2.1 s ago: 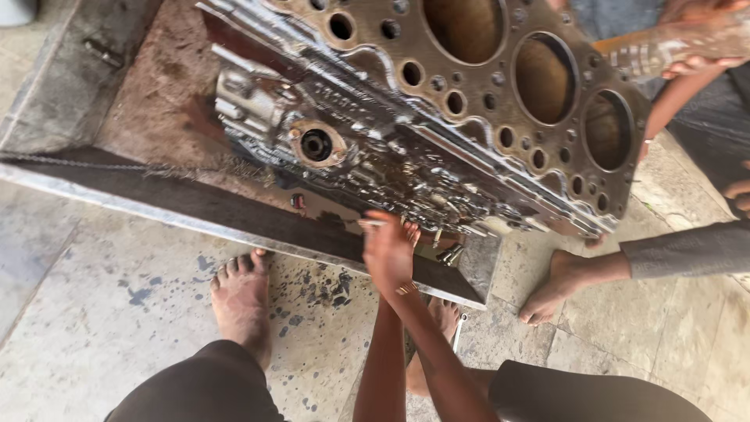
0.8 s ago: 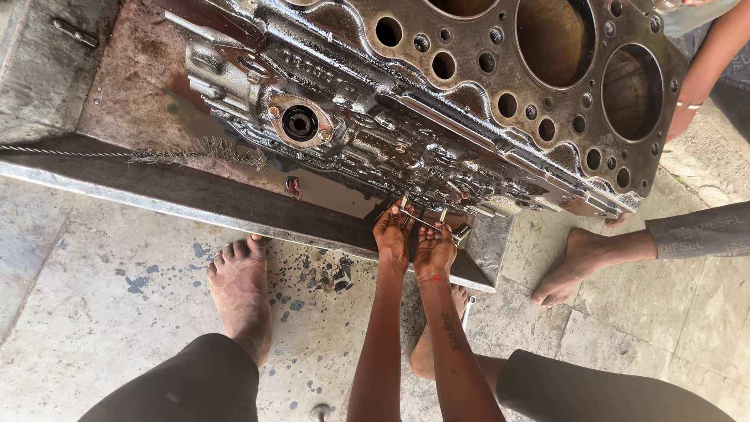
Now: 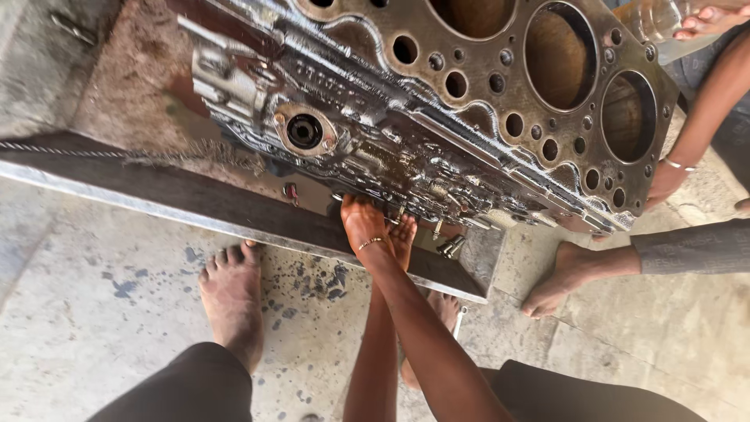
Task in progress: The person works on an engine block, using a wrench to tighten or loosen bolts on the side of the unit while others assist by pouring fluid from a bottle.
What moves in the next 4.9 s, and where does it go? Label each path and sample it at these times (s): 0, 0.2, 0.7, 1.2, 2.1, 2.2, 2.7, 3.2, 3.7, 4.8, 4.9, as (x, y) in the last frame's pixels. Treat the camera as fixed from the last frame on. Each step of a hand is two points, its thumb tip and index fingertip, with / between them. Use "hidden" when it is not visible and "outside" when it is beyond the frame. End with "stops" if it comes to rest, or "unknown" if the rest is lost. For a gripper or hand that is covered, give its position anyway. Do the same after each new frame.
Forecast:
small silver wrench: (349, 200) (362, 198) (432, 234) (421, 238) (424, 234) (418, 228) (347, 191) (424, 237) (417, 236) (354, 196) (353, 204)
left hand: (389, 215)/(396, 211) (389, 215)/(395, 212) (392, 216)/(396, 215) (400, 222)/(396, 218) (395, 218)/(396, 219) (394, 218)/(395, 220) (398, 218)/(399, 218) (387, 214)/(387, 217) (389, 216)/(388, 214) (357, 209)/(365, 202) (356, 203)/(368, 198)
right hand: (356, 207)/(355, 195) (366, 209)/(363, 203) (456, 235)/(447, 232) (436, 242)/(431, 242) (435, 235)/(429, 233) (415, 228)/(406, 222) (363, 214)/(362, 204) (439, 237)/(434, 233) (432, 234)/(425, 234) (357, 201)/(363, 206) (361, 211)/(361, 210)

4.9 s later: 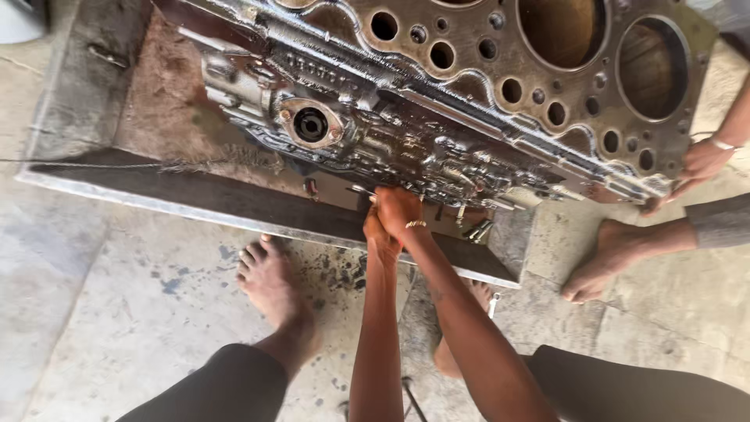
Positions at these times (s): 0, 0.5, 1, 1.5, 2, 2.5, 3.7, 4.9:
small silver wrench: (370, 193) (438, 207) (446, 212) (446, 213) (443, 212) (438, 215) (452, 234) (440, 235)
left hand: (378, 193)/(390, 187) (399, 198)/(412, 198) (412, 199)/(413, 200) (412, 199)/(414, 196) (403, 197)/(409, 196) (410, 199)/(408, 197) (297, 216)/(314, 216) (414, 219)/(411, 215)
right hand: (379, 200)/(379, 198) (441, 200)/(429, 200) (461, 207)/(449, 206) (462, 207)/(449, 207) (458, 208)/(443, 208) (457, 211)/(441, 212) (461, 227)/(452, 224) (467, 237)/(452, 236)

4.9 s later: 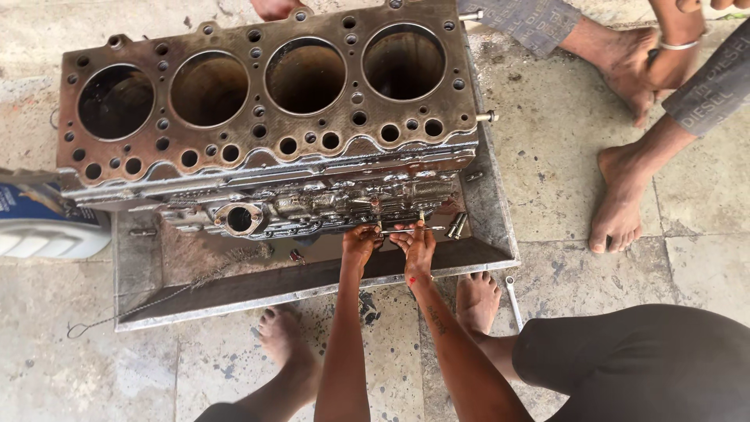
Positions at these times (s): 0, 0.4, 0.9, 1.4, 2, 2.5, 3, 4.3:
small silver wrench: (405, 230) (402, 225) (406, 227) (404, 228) (371, 223) (399, 237) (409, 225) (406, 233)
left hand: (381, 226)/(380, 224) (377, 232)/(379, 233) (372, 229)/(375, 230) (373, 232)/(376, 230) (350, 224)/(366, 220) (381, 231)/(378, 228) (376, 233)/(379, 232) (374, 229)/(377, 230)
right hand: (421, 221)/(411, 227) (414, 220)/(405, 221) (415, 218)/(405, 222) (401, 223)/(399, 232) (367, 225)/(369, 222) (394, 237)/(402, 247) (417, 217)/(407, 220) (407, 227)/(398, 231)

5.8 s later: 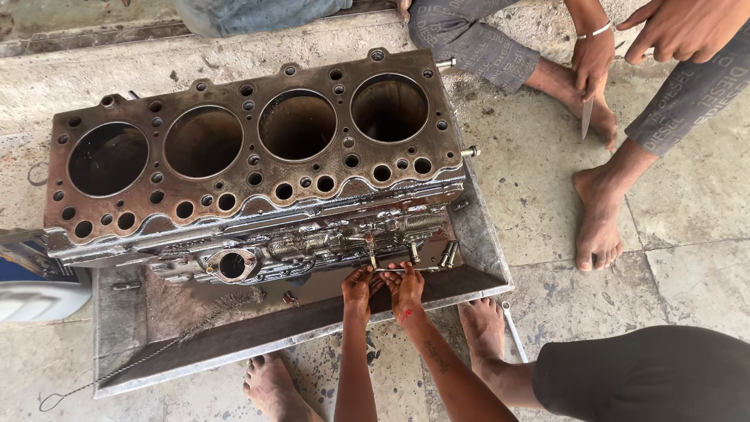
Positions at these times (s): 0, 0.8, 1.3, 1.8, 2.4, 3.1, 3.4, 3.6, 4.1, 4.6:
small silver wrench: (404, 270) (403, 268) (406, 268) (407, 267) (406, 264) (407, 265) (405, 264) (406, 267) (403, 264) (367, 273)
right hand: (409, 262)/(401, 264) (407, 261)/(399, 264) (406, 261)/(399, 263) (405, 260)/(398, 264) (403, 259)/(395, 263) (401, 260)/(394, 263) (401, 259)/(394, 262) (401, 259)/(393, 262) (397, 259)/(393, 264) (376, 277)/(374, 268)

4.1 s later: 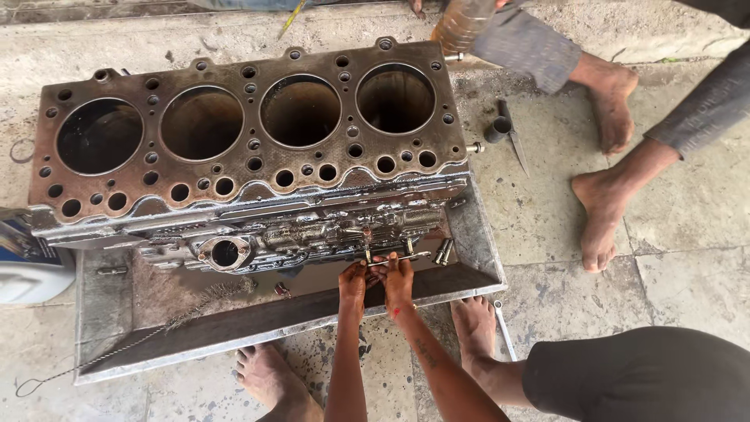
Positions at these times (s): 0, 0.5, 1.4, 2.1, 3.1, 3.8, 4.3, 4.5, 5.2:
small silver wrench: (397, 259) (362, 267) (397, 264) (398, 263) stops
right hand: (391, 254)/(387, 259) (371, 271)/(369, 261) (405, 257)/(397, 259) (395, 260)/(387, 262) (382, 258)/(381, 263) (395, 254)/(397, 265) stops

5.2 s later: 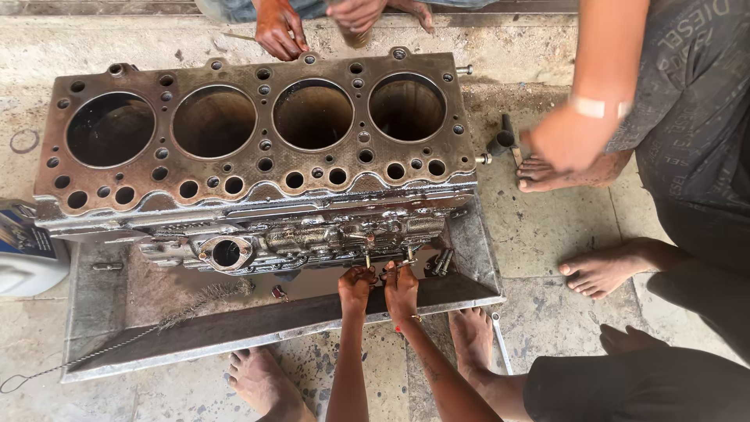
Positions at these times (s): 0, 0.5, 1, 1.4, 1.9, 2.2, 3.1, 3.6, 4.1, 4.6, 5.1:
small silver wrench: (396, 267) (395, 265) (401, 266) (399, 265) (403, 265) (400, 265) (362, 274) (400, 271) stops
left hand: (372, 270)/(370, 266) (370, 269)/(366, 263) (365, 268)/(368, 266) (364, 266)/(370, 270) (366, 269)/(369, 270) (366, 266)/(370, 269) (355, 269)/(361, 267) (365, 267)/(370, 267) stops
right hand: (390, 264)/(391, 274) (389, 269)/(393, 265) (400, 261)/(392, 262) (394, 262)/(388, 263) (400, 259)/(391, 261) (395, 259)/(389, 266) (358, 280)/(361, 272) (396, 263)/(388, 266) (394, 261)/(387, 264) (389, 260)/(383, 263) (384, 263)/(380, 265)

